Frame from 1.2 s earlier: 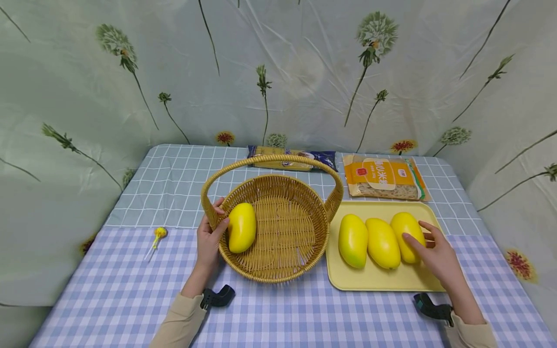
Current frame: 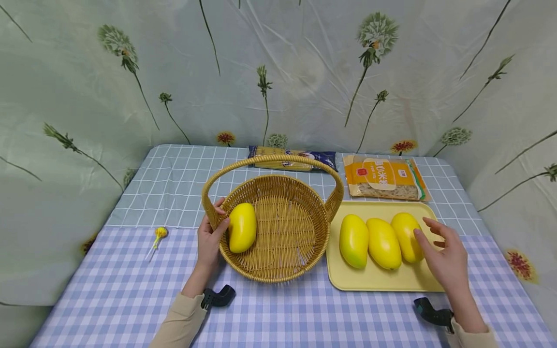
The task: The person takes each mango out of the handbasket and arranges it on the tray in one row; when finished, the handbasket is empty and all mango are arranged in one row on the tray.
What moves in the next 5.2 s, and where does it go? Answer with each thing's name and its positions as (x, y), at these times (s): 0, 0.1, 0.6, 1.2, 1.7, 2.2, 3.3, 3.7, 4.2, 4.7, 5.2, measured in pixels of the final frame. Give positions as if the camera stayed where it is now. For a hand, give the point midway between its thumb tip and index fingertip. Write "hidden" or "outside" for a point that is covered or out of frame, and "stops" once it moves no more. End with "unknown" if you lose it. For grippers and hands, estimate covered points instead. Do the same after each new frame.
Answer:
right hand: (422, 226) (420, 225) (400, 224) (347, 225) (299, 228) (265, 215) (242, 217) (238, 218) (236, 221) stops

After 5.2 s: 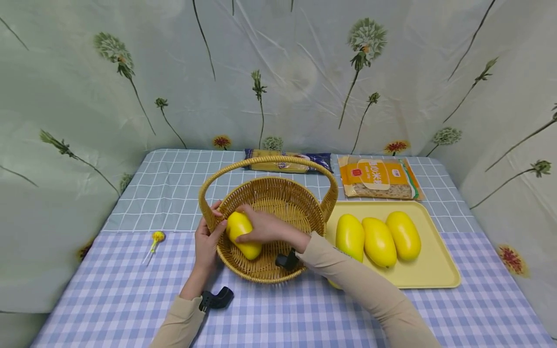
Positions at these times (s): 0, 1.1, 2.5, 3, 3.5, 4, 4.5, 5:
yellow mango: (244, 235) (258, 230) (282, 216) (301, 224) (334, 223) (370, 218) (410, 217) (436, 218)
right hand: (232, 227) (247, 223) (276, 211) (300, 223) (337, 224) (375, 218) (418, 214) (444, 215)

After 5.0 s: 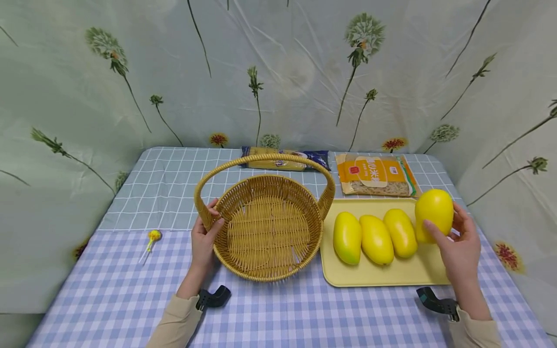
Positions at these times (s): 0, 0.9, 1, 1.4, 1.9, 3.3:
yellow mango: (433, 216) (430, 226) stops
right hand: (441, 213) (439, 221) (439, 222) (435, 223) (435, 223) (443, 222)

